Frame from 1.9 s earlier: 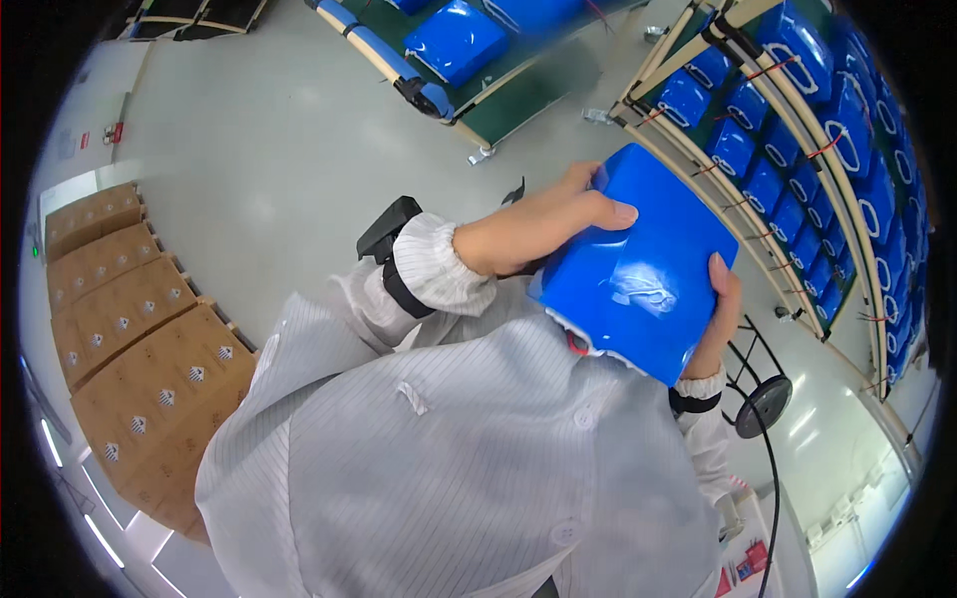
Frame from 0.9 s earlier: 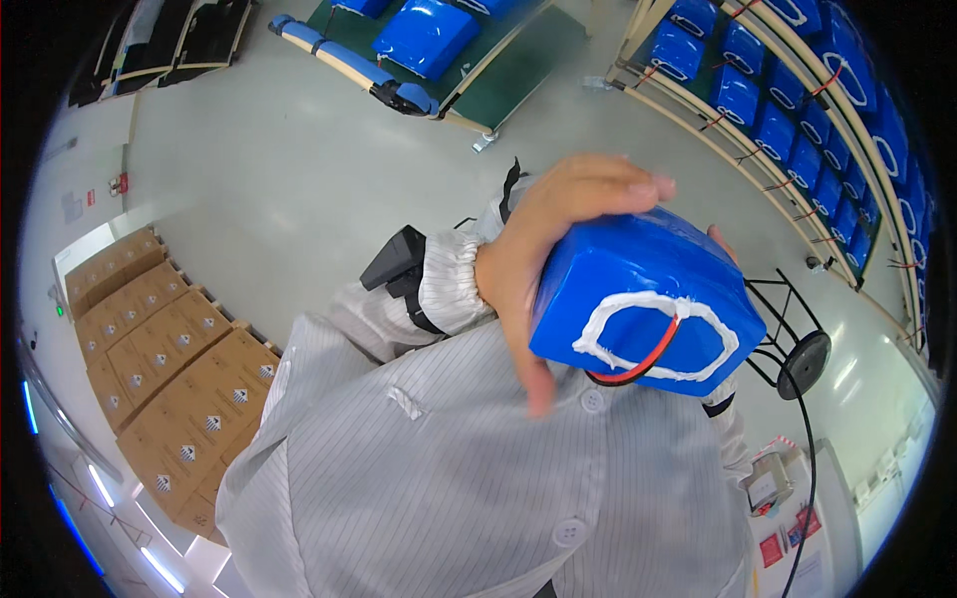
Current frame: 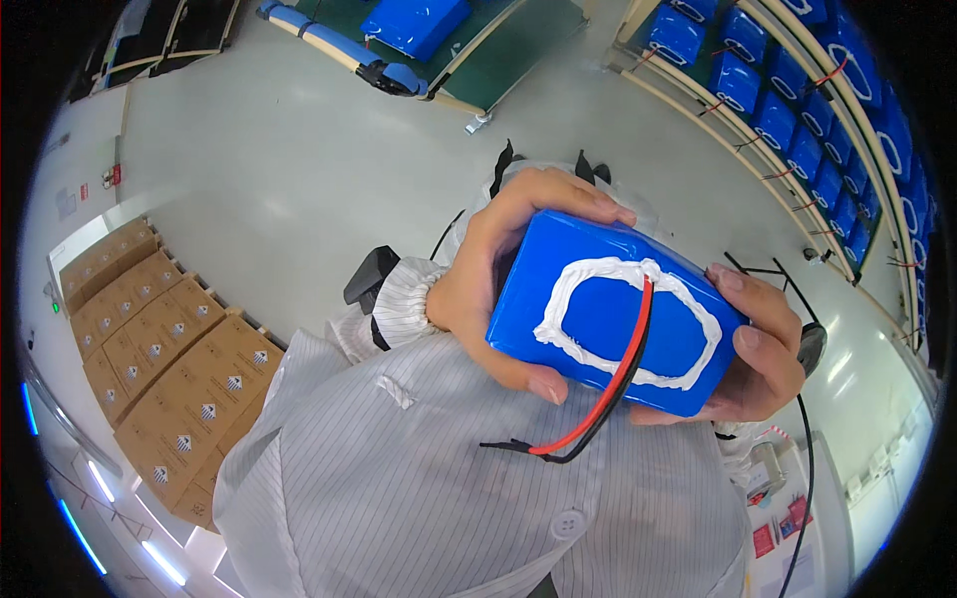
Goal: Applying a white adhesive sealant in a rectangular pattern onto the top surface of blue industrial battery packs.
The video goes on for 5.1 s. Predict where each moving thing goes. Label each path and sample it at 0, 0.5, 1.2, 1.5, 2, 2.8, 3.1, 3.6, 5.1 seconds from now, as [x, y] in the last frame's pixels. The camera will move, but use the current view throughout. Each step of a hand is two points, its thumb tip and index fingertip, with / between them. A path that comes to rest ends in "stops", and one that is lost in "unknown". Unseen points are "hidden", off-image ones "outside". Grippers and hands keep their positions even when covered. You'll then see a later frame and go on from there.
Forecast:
blue battery pack with white sealant and wires: [616, 311] [600, 332] [612, 310] [612, 296] [626, 299] [595, 324] [594, 327] [595, 330] [647, 252]
left hand: [547, 411]/[607, 206] [524, 420]/[607, 232] [539, 400]/[614, 210] [554, 383]/[613, 198] [580, 392]/[640, 206] [553, 410]/[622, 245] [553, 412]/[620, 252] [557, 410]/[620, 253] [620, 318]/[632, 172]
right hand: [629, 419]/[753, 330] [650, 387]/[695, 369] [621, 412]/[718, 347] [618, 391]/[690, 375] [636, 394]/[665, 389] [595, 430]/[618, 406] [594, 416]/[600, 395] [594, 394]/[582, 390] [747, 174]/[715, 146]

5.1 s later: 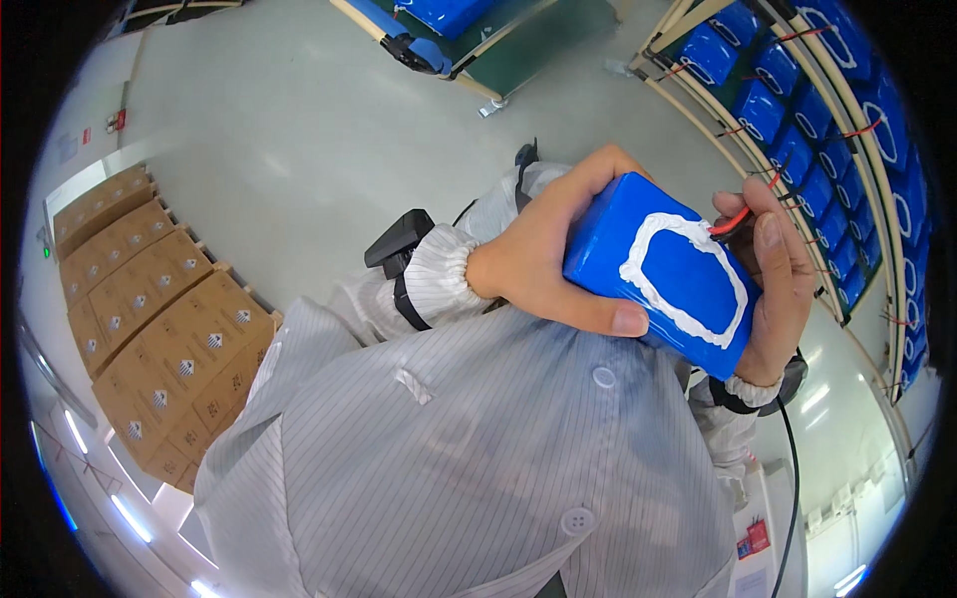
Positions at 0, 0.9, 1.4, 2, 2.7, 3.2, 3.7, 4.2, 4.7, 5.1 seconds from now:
blue battery pack with white sealant and wires: [661, 275] [659, 264] [659, 279] [665, 279] [654, 266] [659, 268] [666, 269] [659, 262] [665, 247] [648, 220]
left hand: [627, 339]/[660, 194] [642, 328]/[650, 188] [649, 350]/[654, 204] [654, 353]/[665, 210] [637, 340]/[651, 196] [641, 343]/[651, 200] [649, 340]/[658, 207] [637, 337]/[650, 192] [647, 321]/[648, 177] [634, 279]/[607, 154]
right hand: [771, 218]/[743, 183] [742, 284]/[730, 217] [729, 237]/[723, 233] [746, 232]/[733, 239] [732, 217]/[723, 224] [734, 223]/[726, 226] [737, 224]/[729, 222] [742, 257]/[732, 218] [784, 243]/[729, 218] [668, 219]/[655, 190]

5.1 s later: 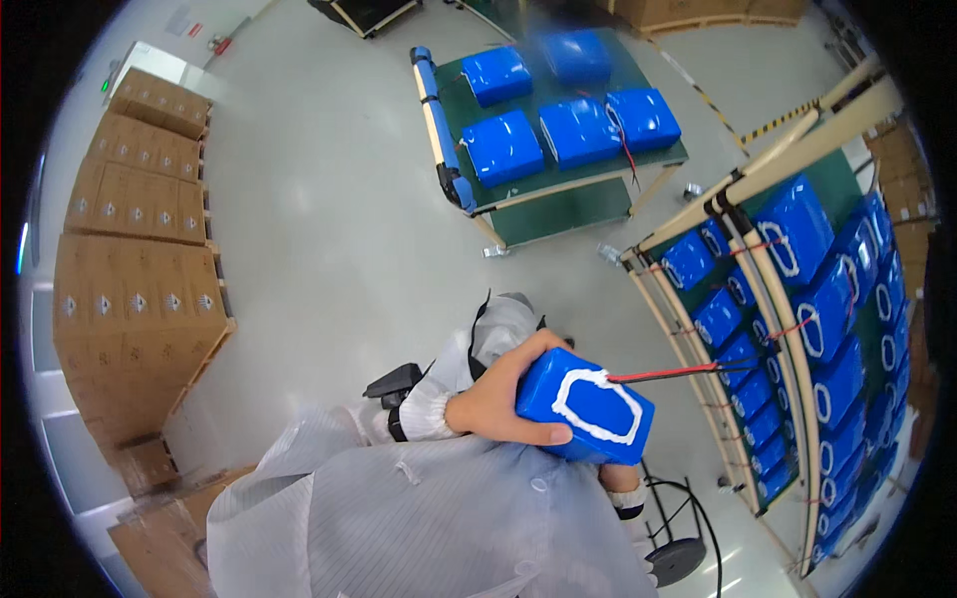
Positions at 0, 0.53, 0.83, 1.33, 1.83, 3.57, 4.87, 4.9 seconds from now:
blue battery pack with white sealant and wires: [586, 405] [615, 318] [566, 155] hidden hidden [645, 118] [662, 79] [663, 75]
blue battery pack with white sealant and wires: [495, 75] [495, 75] [495, 75] [495, 75] [492, 73] [472, 73] stops
left hand: [562, 439]/[576, 359] [593, 362]/[626, 259] [570, 269]/[642, 189] [549, 77]/[542, 41] [498, 107]/[506, 55] [583, 79]/[614, 36] [581, 70]/[561, 42] [563, 75]/[546, 54]
right hand: [602, 407]/[601, 383] [653, 303]/[607, 301] unknown

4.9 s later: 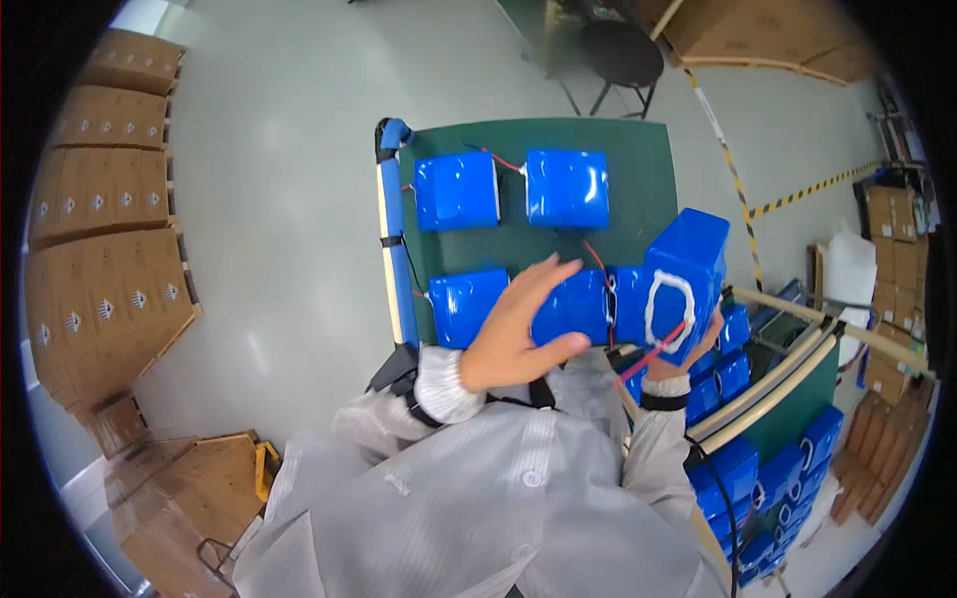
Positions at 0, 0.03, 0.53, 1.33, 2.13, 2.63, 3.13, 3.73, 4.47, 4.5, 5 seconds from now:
blue battery pack with white sealant and wires: [685, 284] [690, 273] [662, 194] [647, 200] [641, 188] [648, 186] stops
blue battery pack with white sealant and wires: [567, 188] [567, 188] [567, 188] [567, 188] [567, 188] [567, 188] [567, 188] [559, 188] [545, 181] [544, 180] [556, 194]
left hand: [583, 350]/[579, 272] [561, 334]/[553, 270] [449, 345]/[459, 338] [498, 318]/[497, 314] [407, 283]/[384, 251] [410, 276]/[387, 249] [419, 269]/[393, 243] [421, 271]/[396, 239] stops
right hand: [711, 312]/[693, 283] [723, 296]/[705, 268] [687, 205]/[690, 208] [667, 209]/[675, 217] [667, 191]/[664, 189] [637, 228]/[663, 182] [650, 226]/[672, 190] [574, 232]/[576, 160] [572, 214]/[535, 146] [572, 215]/[535, 146] [543, 233]/[535, 165]

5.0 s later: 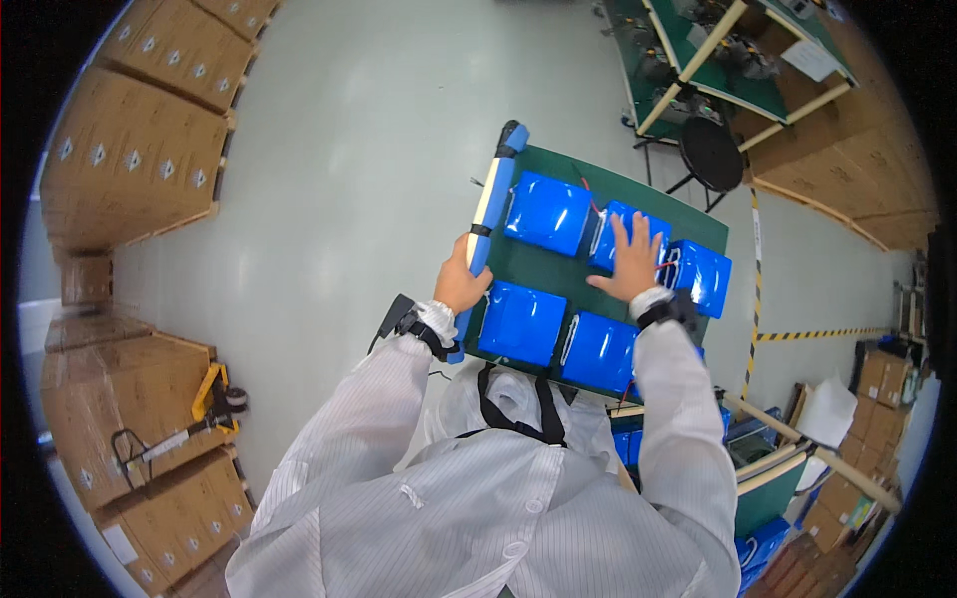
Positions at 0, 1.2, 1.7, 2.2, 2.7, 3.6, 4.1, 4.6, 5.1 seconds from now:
left hand: [485, 267]/[471, 231] [562, 359]/[616, 328] [575, 387]/[619, 354] [519, 431]/[534, 418] [516, 395]/[524, 370] [477, 375]/[475, 371] [450, 485]/[444, 483] [441, 495]/[435, 495] [433, 474]/[426, 473]
right hand: [597, 278]/[617, 219] [535, 497]/[539, 503] [514, 531]/[515, 537] [563, 585]/[559, 590] outside [726, 541]/[737, 545] [778, 505]/[784, 504] [782, 503]/[778, 498] [780, 536]/[788, 524]

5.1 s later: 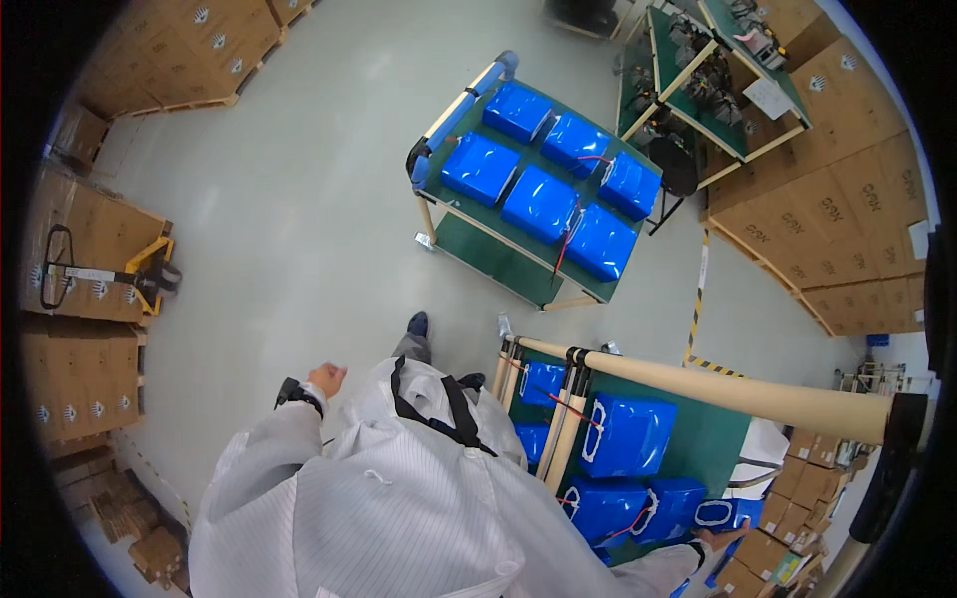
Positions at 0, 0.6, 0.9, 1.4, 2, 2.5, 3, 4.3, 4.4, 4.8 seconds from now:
blue battery pack with white sealant ring: [728, 516] [665, 530] [574, 515] [433, 467] [443, 449] [422, 449] [407, 449] [418, 453] [420, 452] [408, 458]
left hand: [347, 367]/[338, 371] [481, 406]/[478, 398] [546, 469]/[586, 444] [505, 443]/[505, 450] [466, 395]/[499, 421] [371, 484]/[439, 396] [349, 490]/[422, 412] [370, 497]/[442, 431] [372, 495]/[443, 430] [367, 499]/[436, 434]
right hand: [739, 520]/[744, 514] [671, 571]/[690, 534] [597, 571]/[608, 512] [496, 511]/[500, 475] [529, 456]/[496, 432] [455, 487]/[461, 466] [477, 513]/[477, 472] [475, 524]/[482, 500] stops

